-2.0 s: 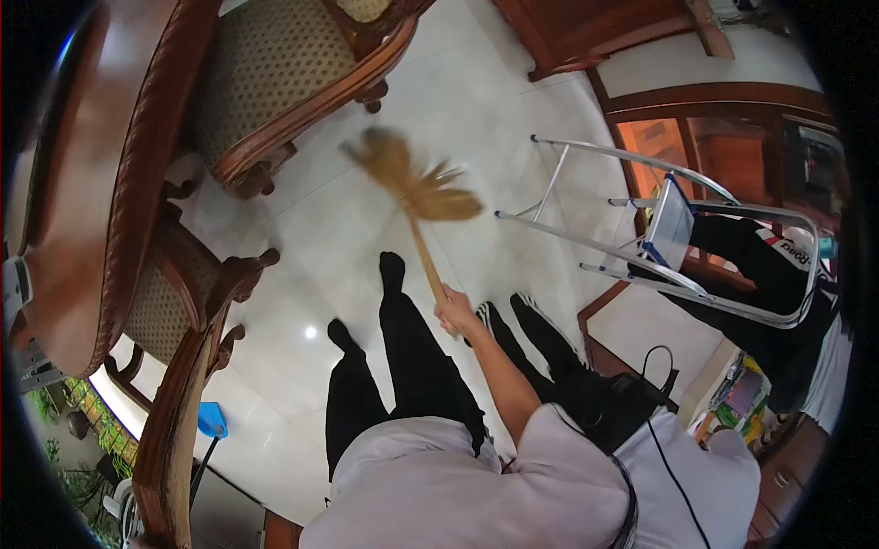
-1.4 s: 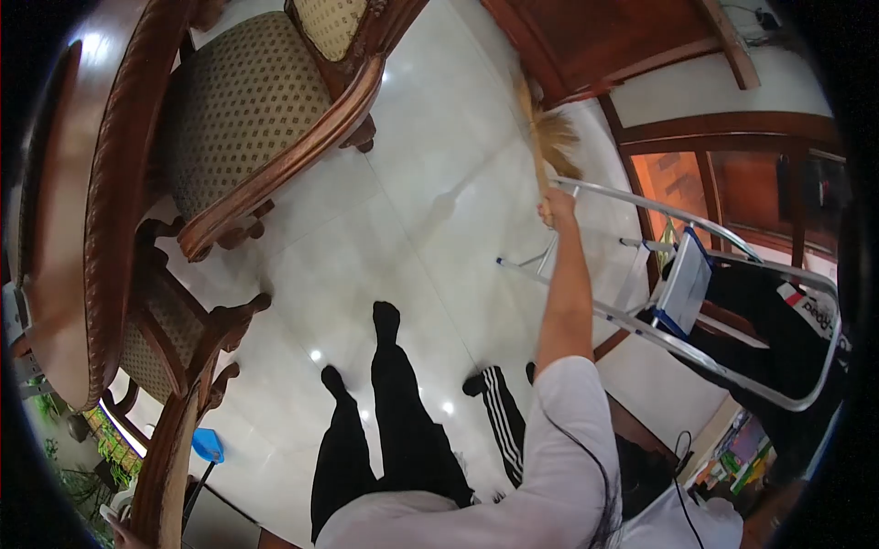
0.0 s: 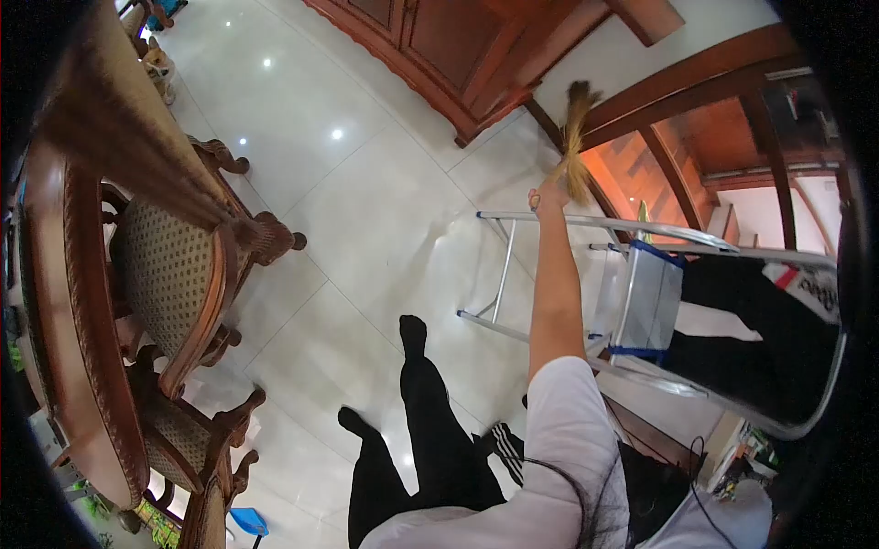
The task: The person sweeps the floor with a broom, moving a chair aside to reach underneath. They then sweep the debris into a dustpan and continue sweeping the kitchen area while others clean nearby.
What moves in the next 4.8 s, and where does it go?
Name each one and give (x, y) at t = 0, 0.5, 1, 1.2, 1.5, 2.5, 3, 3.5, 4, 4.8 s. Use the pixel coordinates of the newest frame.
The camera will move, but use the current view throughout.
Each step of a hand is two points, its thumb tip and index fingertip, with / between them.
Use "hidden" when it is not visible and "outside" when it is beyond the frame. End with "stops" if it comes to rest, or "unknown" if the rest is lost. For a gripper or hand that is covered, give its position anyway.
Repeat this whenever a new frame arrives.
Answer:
straw broom with wooden handle: (415, 293) (440, 211) (365, 155) (376, 122) (390, 208) (302, 218) (353, 268) (314, 441) (295, 503) (289, 497)
carved wooden upholstered armchair: (186, 479) (191, 456) (189, 460) (188, 456) (184, 462) (177, 517) (188, 487) outside outside outside

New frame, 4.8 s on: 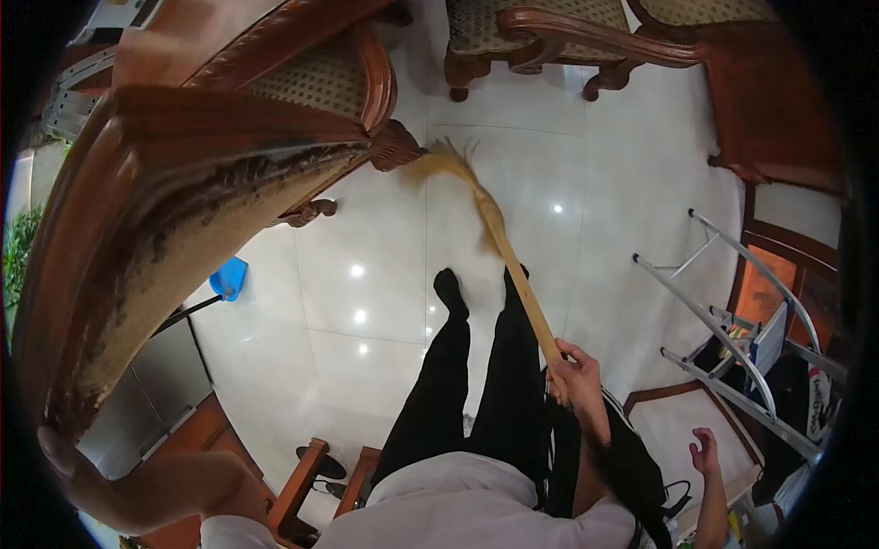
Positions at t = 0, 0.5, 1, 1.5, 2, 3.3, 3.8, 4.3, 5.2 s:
straw broom with wooden handle: (503, 244) (477, 237) (510, 188) (473, 181) (432, 150) (488, 385) (403, 125) (434, 128) (436, 396)
carved wooden upholstered armchair: (247, 158) (305, 162) (315, 144) (286, 196) (314, 344) (255, 548) (244, 425) (261, 339) outside
right hand: (555, 360)/(556, 342) (544, 384)/(547, 358) (689, 449)/(688, 441) (546, 339)/(553, 307) (454, 245)/(452, 228) (519, 493)/(525, 474) (418, 203)/(418, 196) (459, 218)/(458, 215) (469, 470)/(473, 454)

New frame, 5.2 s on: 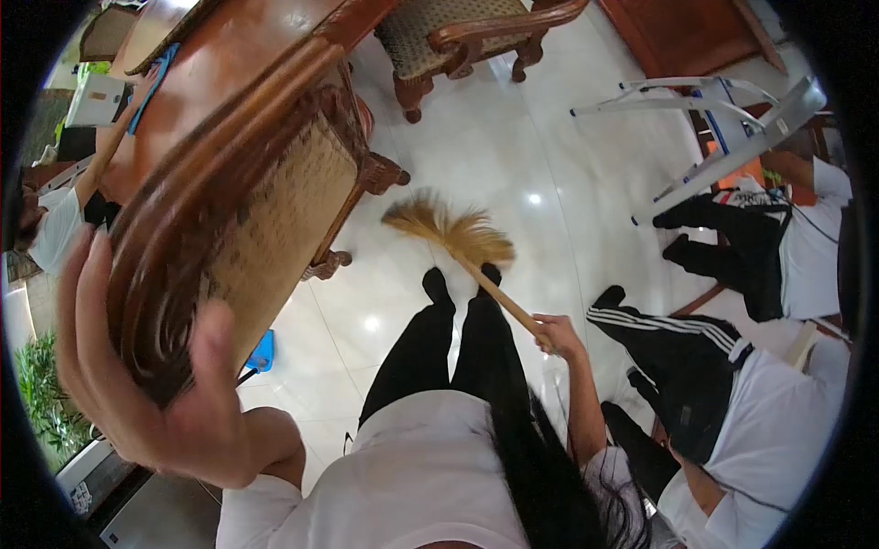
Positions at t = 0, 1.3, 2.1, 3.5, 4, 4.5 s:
straw broom with wooden handle: (467, 264) (485, 298) (412, 161) (488, 314) (460, 430) (403, 354)
carved wooden upholstered armchair: (275, 206) (242, 208) (236, 206) (239, 228) (274, 260) (274, 260)
left hand: (192, 303)/(83, 253) (101, 407)/(81, 395) (112, 404)/(93, 392) (172, 431)/(130, 394) (338, 443)/(336, 431) (222, 455)/(207, 454)
right hand: (537, 328)/(533, 317) (516, 397)/(520, 381) (463, 256)/(458, 244) (464, 357)/(470, 349) (454, 519)/(468, 505) (391, 370)/(392, 370)

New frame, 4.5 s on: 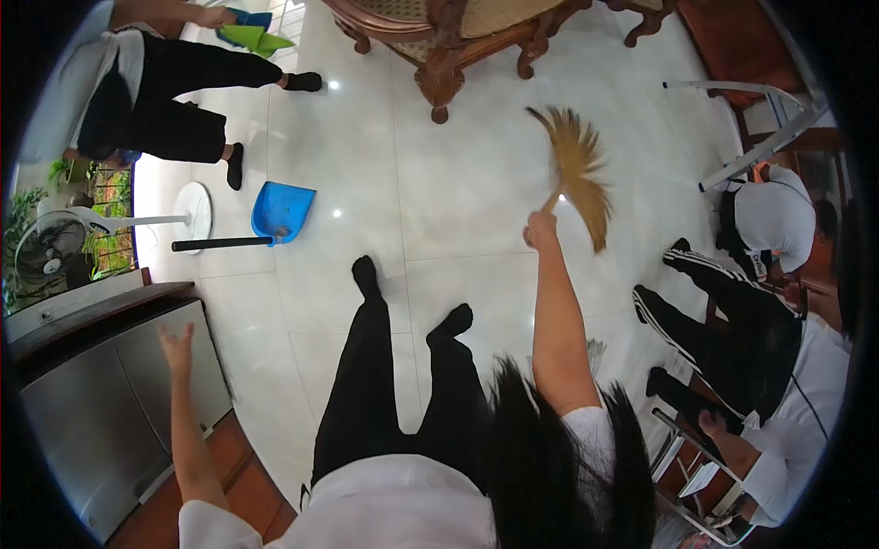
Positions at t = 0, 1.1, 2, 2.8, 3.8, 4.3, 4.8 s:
straw broom with wooden handle: (559, 191) (317, 105) (287, 96) (440, 211) (398, 300) (233, 285) (382, 246)
blue long-handled dustpan: (280, 215) (274, 210) (278, 210) (299, 216) (288, 226) (282, 230) (270, 234)
left hand: (190, 325)/(163, 321) (184, 240)/(166, 245) (194, 234)/(196, 232) (216, 229)/(214, 223) (193, 254)/(193, 247) (197, 250)/(196, 243) (177, 267)/(178, 263)
right hand: (531, 215)/(532, 215) (353, 210)/(365, 186) (328, 144)/(339, 140) (439, 260)/(437, 266) (386, 368)/(388, 366) (242, 406)/(254, 398) (369, 288)/(372, 300)

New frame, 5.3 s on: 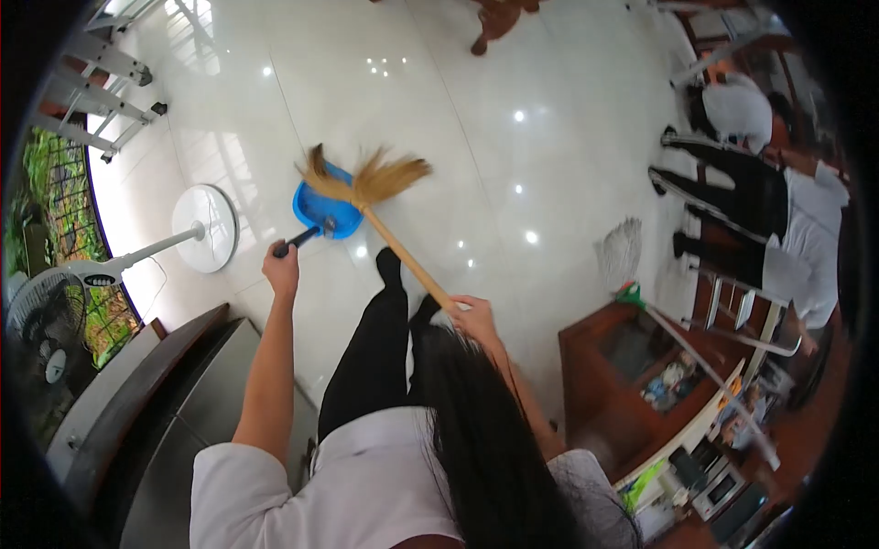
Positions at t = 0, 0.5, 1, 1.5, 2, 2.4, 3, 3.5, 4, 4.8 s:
straw broom with wooden handle: (372, 218) (565, 171) (404, 248) (568, 346) (418, 301) (526, 374) (522, 447) (594, 432) (581, 357) (642, 346)
blue long-handled dustpan: (327, 206) (342, 200) (342, 206) (356, 213) (369, 213) (365, 210) (369, 224) (392, 217) stops
blue cleaning cloth: hidden hidden hidden (577, 529) (577, 529) (577, 529) (577, 529) (577, 529) (577, 529) outside
left hand: (288, 247)/(281, 243) (277, 262)/(272, 255) (305, 246)/(298, 239) (295, 275)/(292, 264) (337, 252)/(334, 240) (305, 238)/(300, 225) (347, 282)/(326, 249) (565, 411)/(555, 417) (585, 355)/(581, 357) (648, 338)/(645, 343)
right hand: (455, 309)/(454, 299) (570, 247)/(569, 246) (461, 350)/(463, 340) (532, 430)/(535, 423) (420, 375)/(420, 368) (475, 469)/(474, 457) (484, 465)/(479, 461) (563, 488)/(564, 470) (600, 528)/(600, 526) outside

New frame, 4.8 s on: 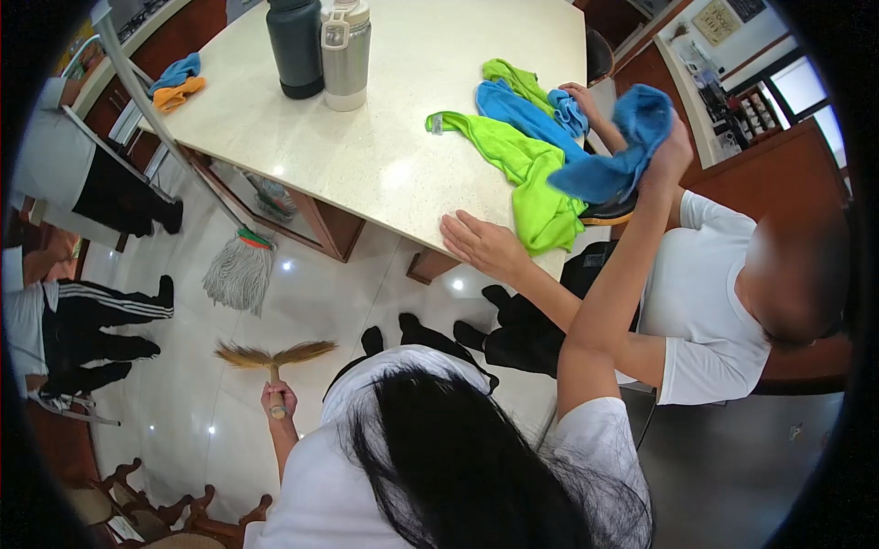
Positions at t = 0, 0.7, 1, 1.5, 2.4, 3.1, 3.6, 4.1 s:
straw broom with wooden handle: (275, 371) (288, 366) (289, 359) (283, 363) (305, 427) (295, 435) (322, 421) (398, 344)
blue cleaning cloth: (621, 148) (545, 187) (485, 166) stops
lime green cleaning cloth: (529, 176) (529, 176) (482, 138) (527, 61) (86, 280) (238, 124) (270, 134) (270, 134)
left hand: (266, 380)/(271, 378) (272, 367)/(275, 369) (273, 358)/(274, 362) (275, 370)/(281, 371) (302, 434)/(305, 433) (300, 443)/(303, 444) (362, 405)/(372, 397) (454, 508)/(453, 506)
right hand: (664, 116)/(654, 106) (533, 147)/(533, 138) (494, 139)/(496, 132) (574, 26)/(577, 29) unknown

